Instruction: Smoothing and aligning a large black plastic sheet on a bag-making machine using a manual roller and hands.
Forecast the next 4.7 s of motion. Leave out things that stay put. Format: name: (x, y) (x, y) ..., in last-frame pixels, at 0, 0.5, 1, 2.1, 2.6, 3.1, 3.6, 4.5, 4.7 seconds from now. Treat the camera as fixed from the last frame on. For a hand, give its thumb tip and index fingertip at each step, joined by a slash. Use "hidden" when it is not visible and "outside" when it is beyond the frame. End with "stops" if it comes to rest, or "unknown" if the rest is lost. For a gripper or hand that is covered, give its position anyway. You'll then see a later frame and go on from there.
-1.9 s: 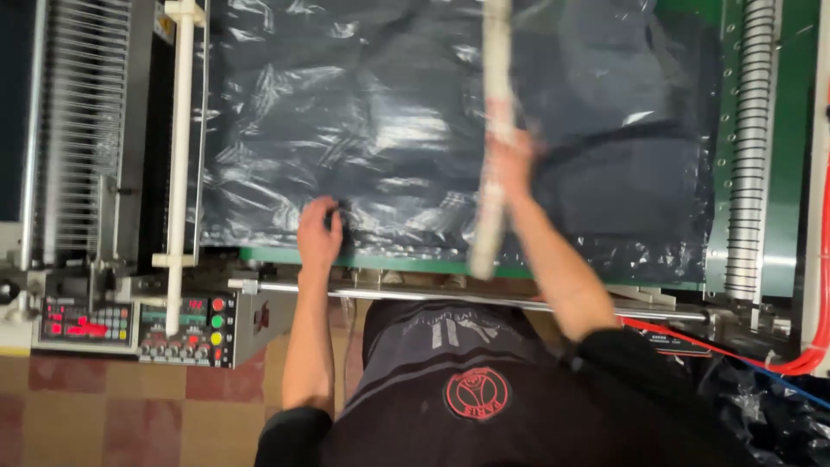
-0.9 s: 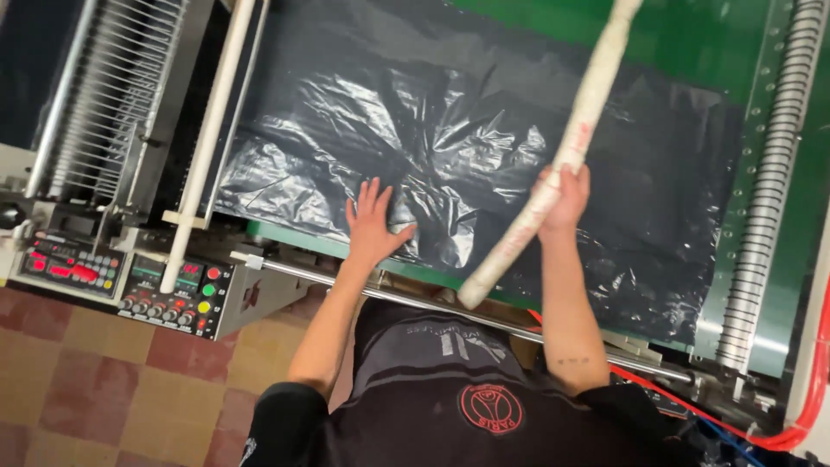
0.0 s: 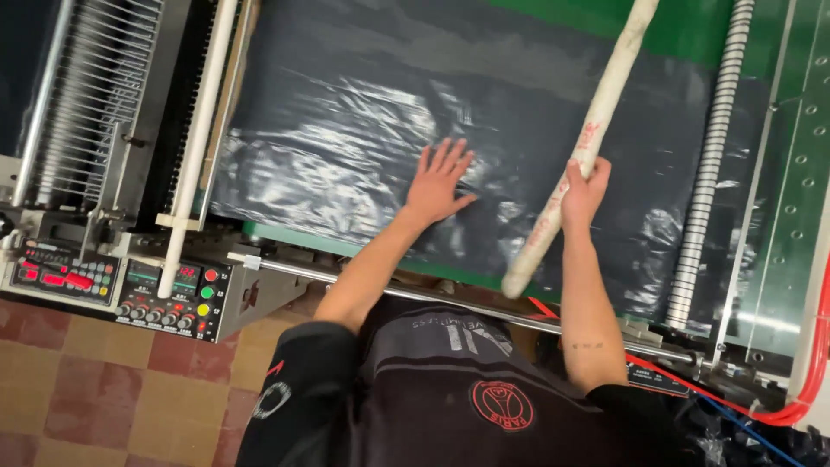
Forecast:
white wrapped roller stick: (594, 130) (537, 126) (480, 105) (603, 154) (646, 174) (569, 162) (561, 169) (516, 159) (661, 198)
black plastic sheet: (486, 156) (612, 168) (673, 200) hidden hidden hidden hidden hidden hidden
black plastic sheet: hidden hidden hidden (432, 122) (477, 138) (471, 147) (467, 159) stops
left hand: (474, 199)/(471, 154) (453, 195)/(446, 151) (404, 203)/(384, 168) (390, 199)/(381, 169) (450, 247)/(455, 199) (438, 225)/(431, 185) (435, 214)/(426, 177) (373, 165)/(349, 129) (398, 177)/(379, 132)
right hand: (576, 159)/(591, 158) (520, 185)/(536, 180) (469, 145)/(481, 140) (582, 210)/(591, 204) (627, 197)/(639, 199) (557, 187)/(566, 184) (555, 179)/(559, 172) (508, 156)/(526, 151) (649, 196)/(673, 197)

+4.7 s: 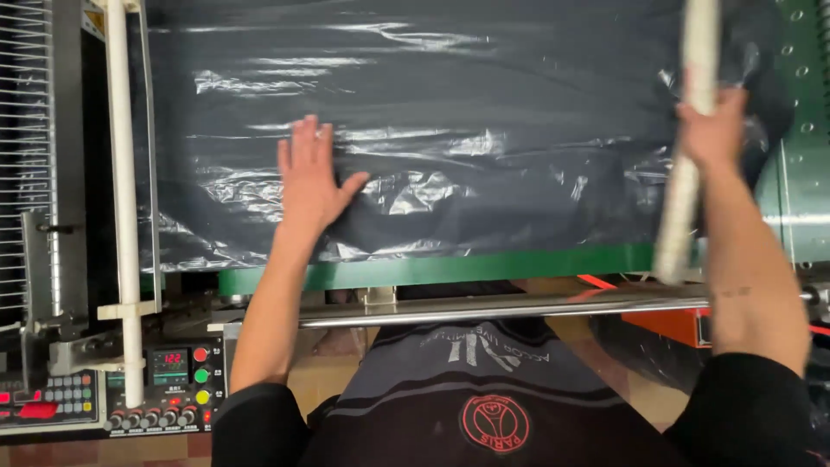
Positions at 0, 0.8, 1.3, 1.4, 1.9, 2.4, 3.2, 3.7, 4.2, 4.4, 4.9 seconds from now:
white wrapped roller stick: (698, 104) (542, 104) (343, 128) (410, 108) (738, 87) (622, 36) (425, 66) (719, 114) outside outside (496, 63)
black plastic sheet: (447, 127) (462, 132) (447, 117) (441, 116) (421, 126) (450, 123) (451, 128) (449, 119) (469, 132) (442, 115) (435, 111)
left hand: (366, 173)/(326, 124) (403, 182)/(371, 134) (337, 178)/(313, 146) (338, 178)/(312, 146) (416, 198)/(390, 143) (424, 186)/(384, 125) (375, 199)/(333, 156) (402, 211)/(368, 166) (452, 270)/(440, 228) (444, 251)/(433, 224) (421, 231)/(420, 229)
right hand: (682, 105)/(714, 97) (539, 90)/(551, 69) (349, 148)/(359, 126) (414, 135)/(427, 118) (715, 129)/(742, 122) (622, 97)/(634, 73) (442, 127)/(454, 101) (701, 139)/(721, 134) (577, 100)/(595, 78) (452, 98)/(462, 63) (500, 96)/(508, 85)

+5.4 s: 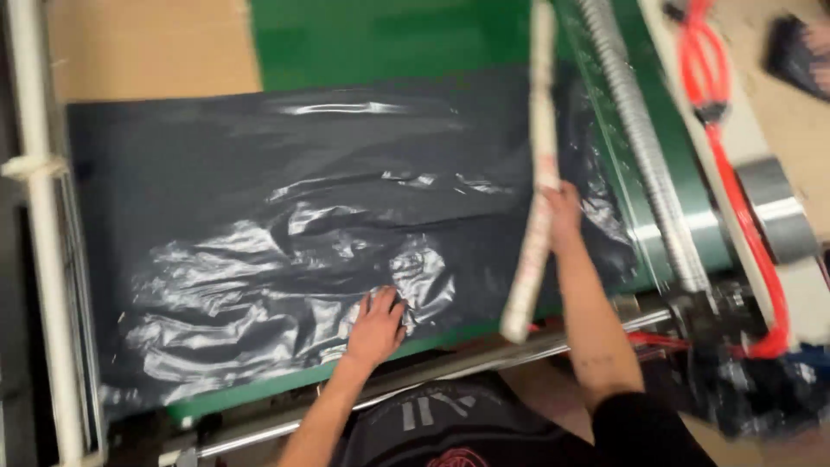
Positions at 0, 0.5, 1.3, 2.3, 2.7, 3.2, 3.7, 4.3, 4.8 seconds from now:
white wrapped roller stick: (546, 166) (341, 162) (564, 192) (247, 176) (418, 168) (589, 160) (454, 157) (235, 176) (334, 150)
black plastic sheet: (357, 227) (385, 233) (402, 229) (400, 221) (370, 212) (368, 215) (381, 212) (392, 208) (350, 221)
left hand: (403, 330)/(403, 304) (383, 334)/(382, 311) (343, 299)/(331, 279) (280, 295)/(253, 275) (272, 292)/(242, 270) (390, 251)/(359, 205) (374, 272)/(335, 230) (153, 304)/(189, 272) (434, 272)/(429, 239)
right hand: (544, 189)/(551, 184) (360, 221)/(363, 189) (555, 202)/(572, 198) (279, 244)/(284, 216) (410, 193)/(428, 183) (576, 183)/(594, 178) (459, 202)/(461, 190) (286, 264)/(297, 230) (379, 224)/(386, 199)

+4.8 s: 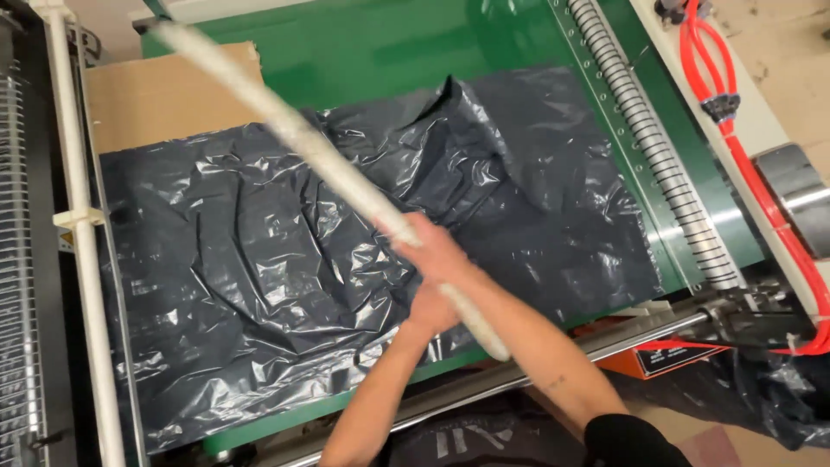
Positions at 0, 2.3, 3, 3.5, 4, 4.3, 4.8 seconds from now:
white wrapped roller stick: (344, 179) outside (111, 342) (336, 272) (466, 222) (415, 81) (372, 118)
black plastic sheet: (363, 246) (383, 230) (383, 230) (383, 230) (383, 230) (383, 230) (372, 229)
left hand: (452, 288)/(444, 256) outside (243, 438)/(192, 447) (364, 317)/(338, 306) (403, 365)/(377, 321) (352, 304)/(349, 313) (402, 332)/(380, 285)
right hand: (393, 246)/(397, 221) (688, 330)/(697, 321) (680, 367)/(681, 354) (429, 327)/(420, 278) (494, 207)/(485, 206) (461, 66)/(452, 74) (473, 197)/(498, 168)

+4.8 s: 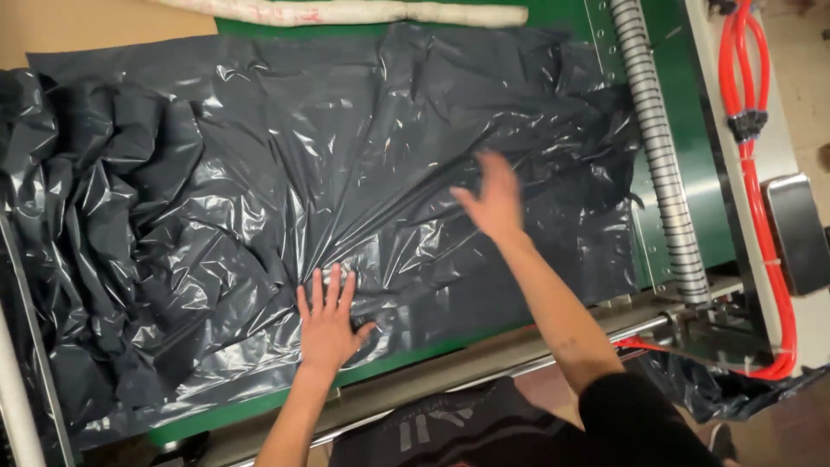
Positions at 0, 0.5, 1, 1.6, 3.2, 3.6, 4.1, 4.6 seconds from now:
black plastic sheet: (344, 214) (358, 214) (375, 215) (380, 234) (381, 199) (364, 220) (368, 229) (350, 217)
left hand: (373, 327)/(350, 277) (273, 331)/(262, 301) (278, 369)/(275, 346) (196, 318)/(188, 312) (159, 314)/(134, 311) (176, 344)/(151, 338) (182, 364)/(138, 351) (210, 328)/(182, 305)
right hand: (460, 187)/(490, 156) (559, 243)/(585, 227) (574, 263)/(595, 256) (391, 287)/(385, 273) (597, 180)/(595, 186) (311, 377)/(291, 349) (373, 354)/(356, 335) (508, 234)/(516, 225)

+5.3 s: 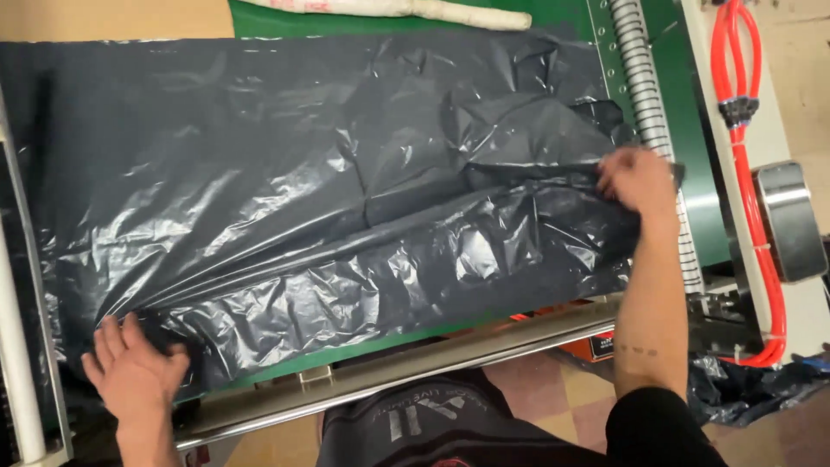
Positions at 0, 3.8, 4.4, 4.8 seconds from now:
black plastic sheet: (344, 195) (349, 182) (362, 156) (371, 149)
right hand: (612, 167)/(598, 173) (554, 58)/(575, 46) (576, 40)/(597, 27) (591, 44)/(613, 25)

